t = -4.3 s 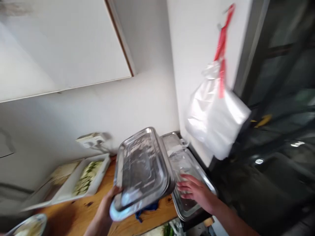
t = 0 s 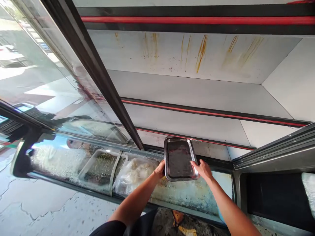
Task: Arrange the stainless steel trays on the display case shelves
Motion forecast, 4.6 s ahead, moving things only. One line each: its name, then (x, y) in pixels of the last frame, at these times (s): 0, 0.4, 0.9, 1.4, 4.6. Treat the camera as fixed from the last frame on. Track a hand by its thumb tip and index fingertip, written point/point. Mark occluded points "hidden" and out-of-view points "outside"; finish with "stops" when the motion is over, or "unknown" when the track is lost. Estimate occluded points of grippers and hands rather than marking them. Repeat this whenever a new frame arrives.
stack of stainless steel trays: (180, 159) (174, 154) (179, 159) stops
stainless steel tray: hidden (189, 173) (225, 137) (230, 130) (230, 130)
right hand: (191, 162)/(194, 164) (203, 171)/(207, 179) (240, 141)/(240, 143) (219, 146)/(220, 149) (233, 120)/(235, 123)

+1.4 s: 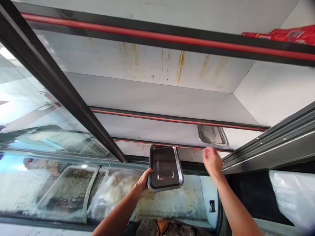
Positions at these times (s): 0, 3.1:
left hand: (154, 170)/(158, 171) (157, 165)/(160, 164)
right hand: (203, 151)/(204, 153) (212, 127)/(214, 129)

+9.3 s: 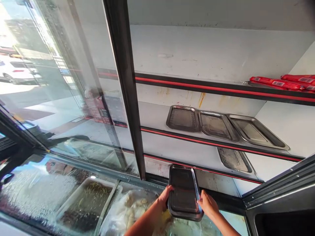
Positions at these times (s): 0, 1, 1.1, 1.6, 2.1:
stainless steel tray: hidden (219, 221) (219, 203) (202, 153) (204, 153)
right hand: (200, 200)/(199, 198) (235, 206)/(232, 204) (236, 194)/(233, 194) (210, 154)/(213, 153) (195, 160)/(196, 158)

